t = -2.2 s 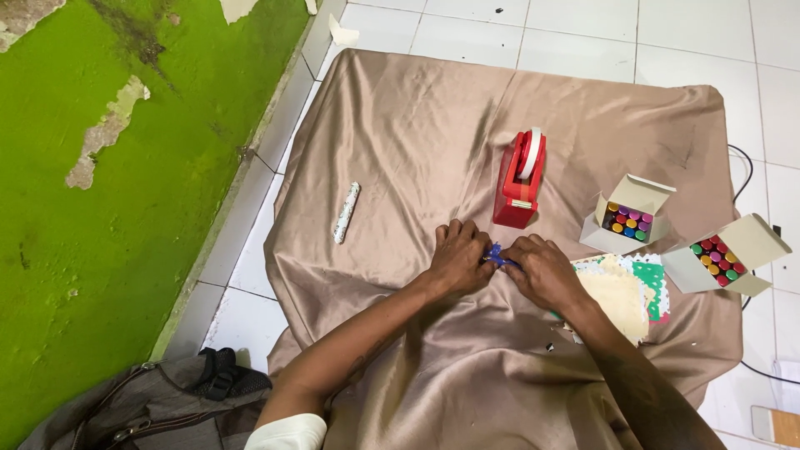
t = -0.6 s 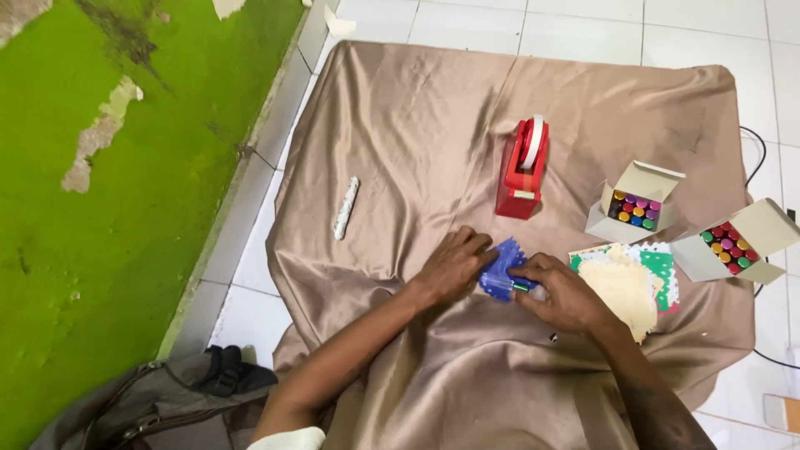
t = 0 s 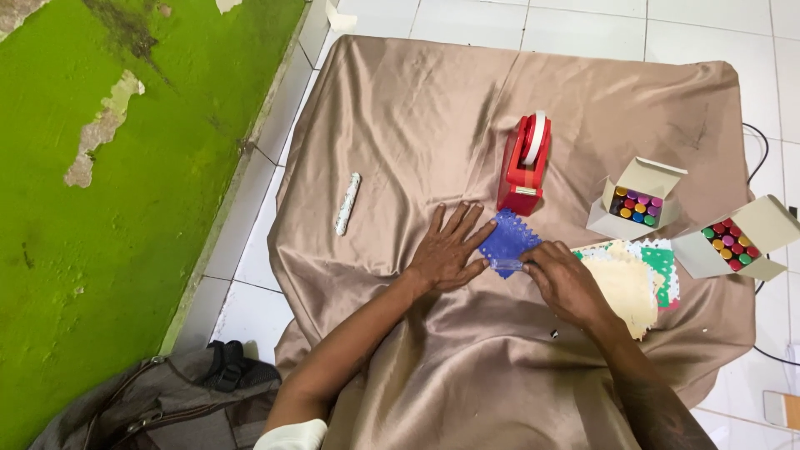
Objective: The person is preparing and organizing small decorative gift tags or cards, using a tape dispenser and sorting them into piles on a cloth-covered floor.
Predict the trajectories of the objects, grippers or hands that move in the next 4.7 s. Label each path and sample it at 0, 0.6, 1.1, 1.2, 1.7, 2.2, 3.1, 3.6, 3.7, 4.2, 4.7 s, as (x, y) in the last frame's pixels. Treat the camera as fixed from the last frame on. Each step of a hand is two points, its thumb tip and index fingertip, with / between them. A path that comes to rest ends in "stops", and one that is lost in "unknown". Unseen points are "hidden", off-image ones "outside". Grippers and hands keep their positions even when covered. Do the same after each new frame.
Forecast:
left hand: (484, 264)/(491, 224) (480, 272)/(489, 226) (483, 274)/(492, 228) (483, 275)/(493, 228) (485, 274)/(485, 223) (451, 267)/(443, 217) (409, 220)/(418, 219) (496, 265)/(503, 255) (494, 260)/(501, 255) (501, 270)/(501, 252) (492, 264)/(501, 252)
right hand: (526, 269)/(520, 265) (514, 209)/(515, 160) (518, 200)/(520, 154) (518, 197)/(523, 149) (530, 229)/(558, 189) (531, 257)/(548, 218) (521, 271)/(520, 254) (517, 270)/(508, 260) (514, 273)/(508, 255) (514, 275)/(515, 267) (511, 278)/(515, 275)

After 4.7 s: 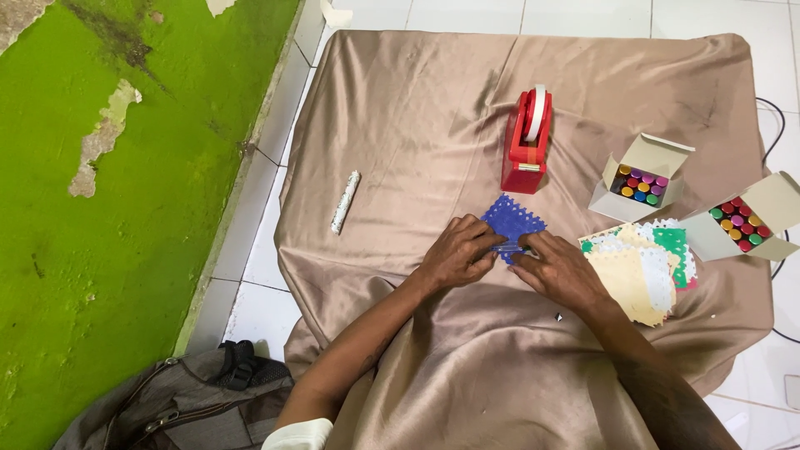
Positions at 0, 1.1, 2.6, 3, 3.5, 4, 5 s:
left hand: (495, 254)/(504, 242) (502, 259)/(504, 254) (507, 261)/(500, 257) (501, 272)/(505, 250) (501, 267)/(497, 254) (501, 263)/(498, 251) (502, 250)/(495, 251)
right hand: (516, 267)/(519, 264) (515, 270)/(516, 248) (516, 267)/(511, 263) (515, 260)/(514, 255) (512, 263)/(514, 257) (513, 257)/(514, 255) (517, 249)/(510, 244)

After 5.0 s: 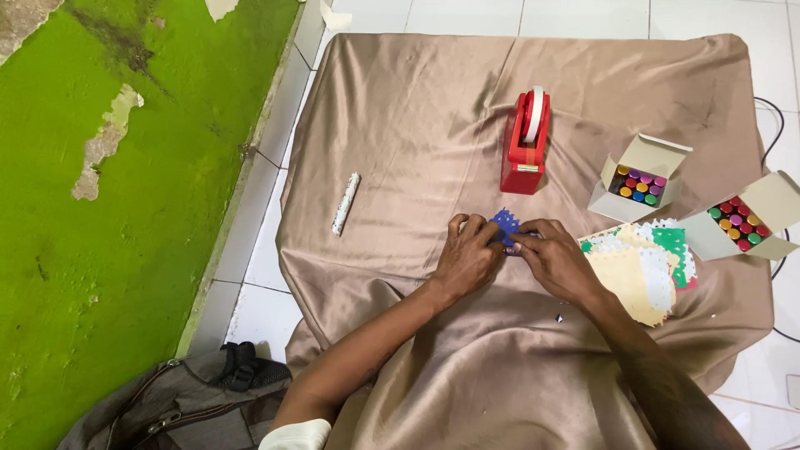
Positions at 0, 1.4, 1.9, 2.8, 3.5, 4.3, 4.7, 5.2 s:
left hand: (502, 251)/(495, 252) (499, 257)/(500, 242) stops

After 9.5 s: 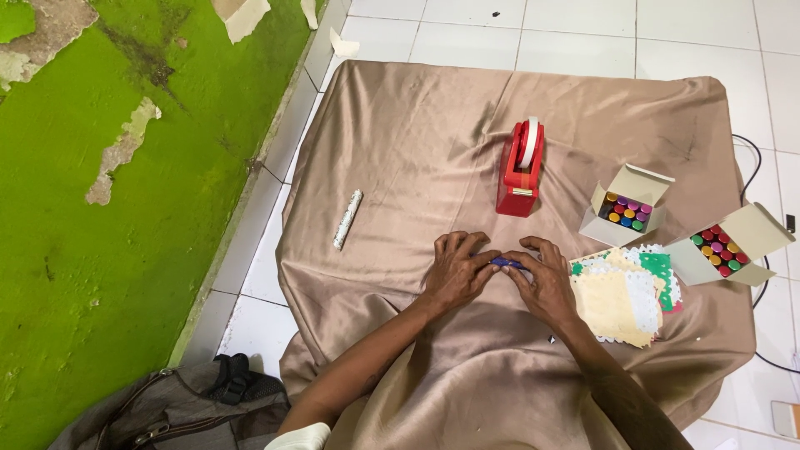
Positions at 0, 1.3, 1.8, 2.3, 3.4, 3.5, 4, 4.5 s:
left hand: (498, 266)/(498, 254) (494, 268)/(497, 263) (486, 258)/(488, 255) stops
right hand: (505, 269)/(503, 258) (508, 267)/(505, 258) (549, 221)/(549, 193) (533, 186)/(553, 166) (517, 208)/(529, 183) (521, 210)/(528, 183) (516, 227)/(512, 187) (507, 241)/(539, 192)

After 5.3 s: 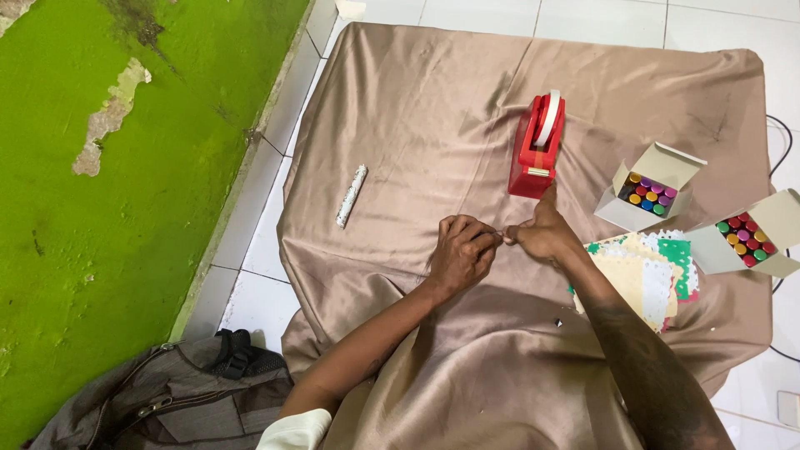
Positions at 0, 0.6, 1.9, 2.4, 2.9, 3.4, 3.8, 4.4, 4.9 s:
blue polka-dot wrapper square: (504, 236) (503, 237) (500, 240) (512, 234) (503, 243) (508, 248) (508, 246) (514, 250) (514, 251)
right hand: (509, 230)/(551, 182) (513, 229)/(546, 193) (512, 238)/(547, 199) (530, 257)/(551, 224) (514, 246)/(509, 243) (514, 248)/(510, 246) (512, 248)/(509, 246) (512, 249)/(515, 247) (517, 246)/(516, 239)

